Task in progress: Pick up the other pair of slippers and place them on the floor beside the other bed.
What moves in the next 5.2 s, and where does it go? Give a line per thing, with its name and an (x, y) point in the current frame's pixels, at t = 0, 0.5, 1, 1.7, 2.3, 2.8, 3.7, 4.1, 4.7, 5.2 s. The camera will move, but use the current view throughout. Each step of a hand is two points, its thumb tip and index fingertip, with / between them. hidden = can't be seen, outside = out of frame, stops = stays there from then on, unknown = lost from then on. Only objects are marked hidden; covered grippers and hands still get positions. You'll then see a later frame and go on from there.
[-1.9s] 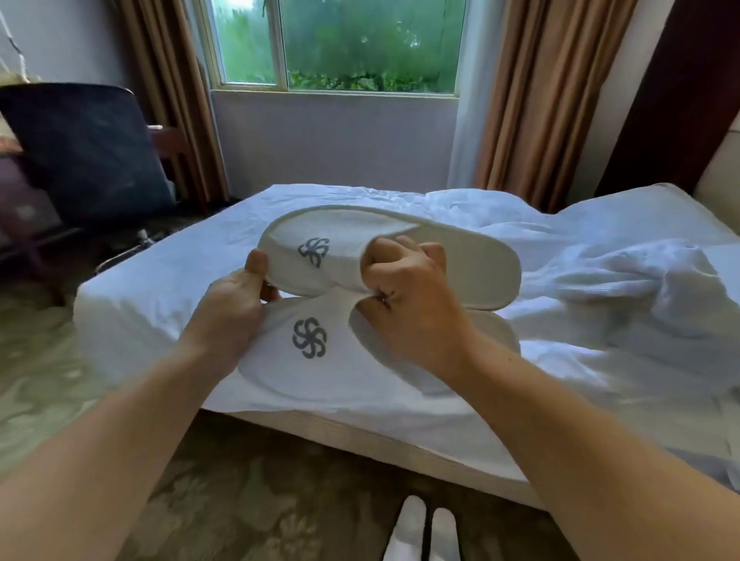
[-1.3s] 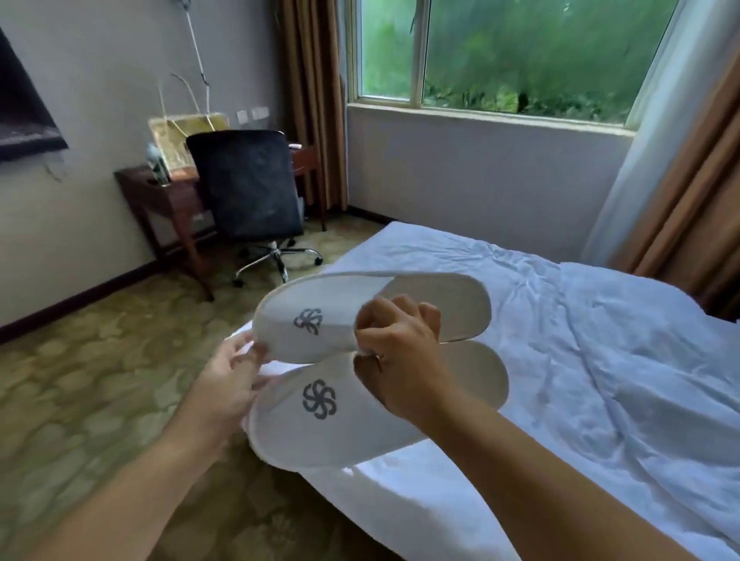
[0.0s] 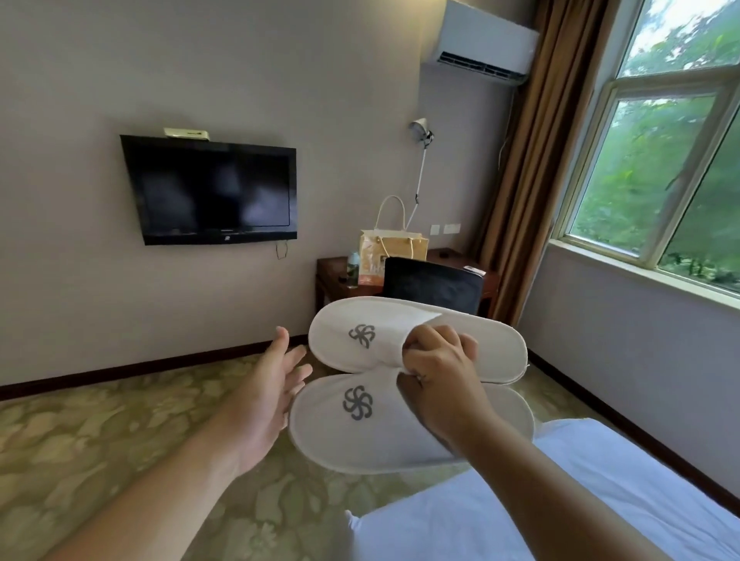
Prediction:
white slipper with grey flower logo: (416, 339) (345, 275) (375, 247) (438, 234) (516, 232) (592, 225) (693, 242) outside outside outside
white slipper with grey flower logo: (408, 422) (339, 338) (364, 293) (424, 270) (497, 262) (574, 254) (665, 263) (716, 276) outside outside
left hand: (285, 330)/(312, 340) (257, 249)/(284, 271) (321, 224)/(332, 240) (395, 206)/(404, 221) (475, 207)/(487, 219) (550, 204)/(563, 213) (657, 217)/(671, 231) (710, 232)/(720, 246) outside outside
right hand: (403, 375)/(411, 382) (331, 298)/(333, 306) (365, 263)/(367, 263) (430, 247)/(431, 250) (503, 243)/(505, 245) (586, 238)/(584, 238) (683, 254)/(677, 248) (739, 267)/(737, 262) outside outside

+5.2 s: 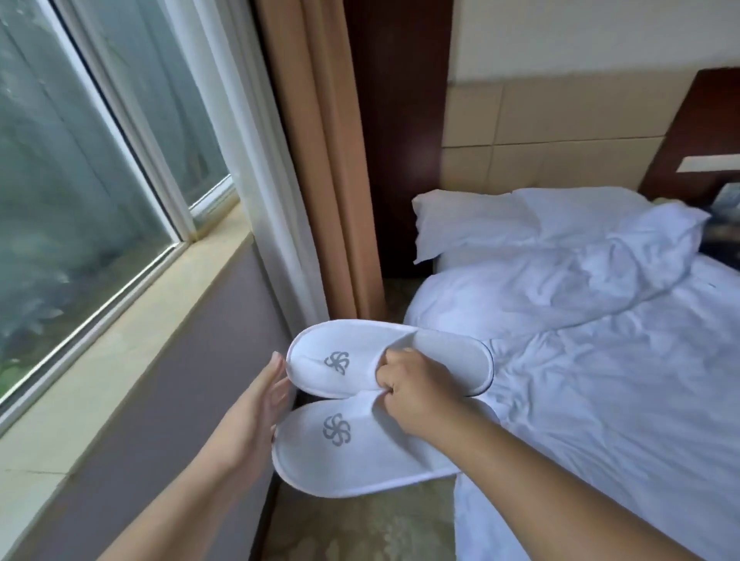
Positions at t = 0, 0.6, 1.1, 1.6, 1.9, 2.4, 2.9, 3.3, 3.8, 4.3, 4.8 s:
white slipper with grey flower logo: (390, 359) (397, 336) (397, 351) (384, 386) (396, 415) (403, 439) (397, 448) (399, 448) (413, 444) (414, 437) (416, 437)
white slipper with grey flower logo: (382, 443) (392, 382) (386, 388) (377, 418) (394, 443) (402, 462) (397, 474) stops
left hand: (285, 354)/(311, 357) (349, 319)/(352, 333) (354, 332)/(355, 346) (352, 376)/(354, 383) (367, 408)/(371, 416) (373, 431)/(372, 444) (373, 431)/(372, 444) (377, 430)/(377, 442) (391, 425)/(393, 432) (393, 418)/(392, 428) (395, 415)/(392, 422)
right hand: (388, 391)/(397, 392) (394, 353)/(401, 353) (396, 365)/(398, 360) (383, 399)/(385, 393) (397, 427)/(398, 423) (408, 450)/(406, 446) (411, 453)/(411, 448) (426, 425)/(434, 440) (439, 420)/(449, 438) (441, 415)/(451, 433) (442, 416)/(451, 432)

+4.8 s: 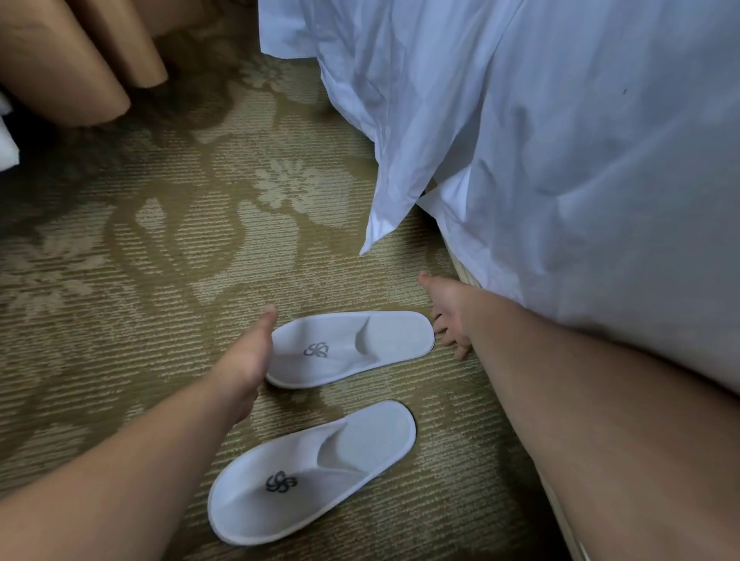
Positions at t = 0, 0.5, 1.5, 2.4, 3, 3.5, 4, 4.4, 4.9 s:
white slipper with grey flower logo: (313, 471) (313, 471) (313, 471) (365, 430) (365, 421) (366, 420) (364, 415) (363, 412) (361, 408)
left hand: (273, 303)/(272, 321) (274, 307)/(275, 327) (241, 342)/(235, 366) (288, 360)/(277, 386) (291, 361)/(282, 393) (280, 359)/(281, 394) (283, 358)/(292, 408) (282, 356)/(286, 398) (280, 351)/(291, 390)
right hand: (419, 274)/(436, 308) (416, 270)/(439, 305) (416, 304)/(437, 346) (430, 359)/(444, 387) (435, 338)/(446, 368) (434, 327)/(457, 362) (435, 318)/(445, 352) (432, 317)/(440, 354) (431, 319)/(438, 355)

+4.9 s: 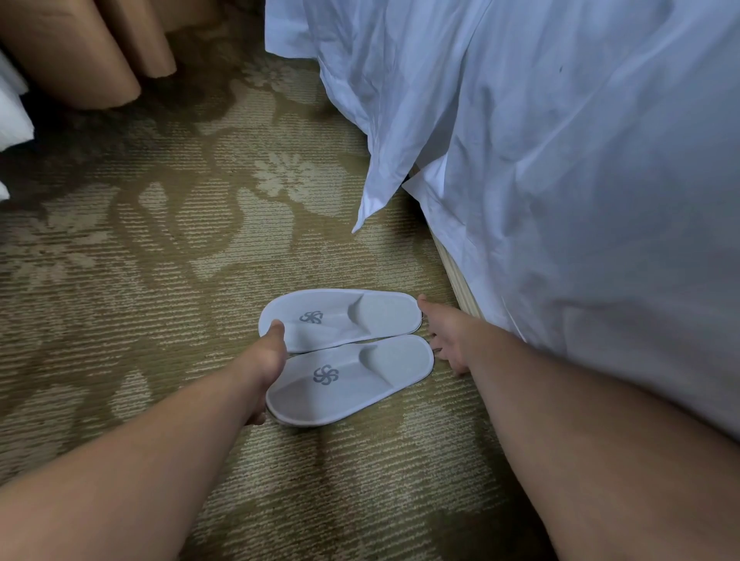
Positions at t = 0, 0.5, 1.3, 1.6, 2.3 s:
left hand: (275, 318)/(283, 360) (269, 316)/(269, 355) (257, 277)/(250, 304) (262, 278)/(258, 306) (262, 281)/(257, 308)
right hand: (415, 296)/(421, 332) (418, 295)/(431, 333) (404, 262)/(423, 293) stops

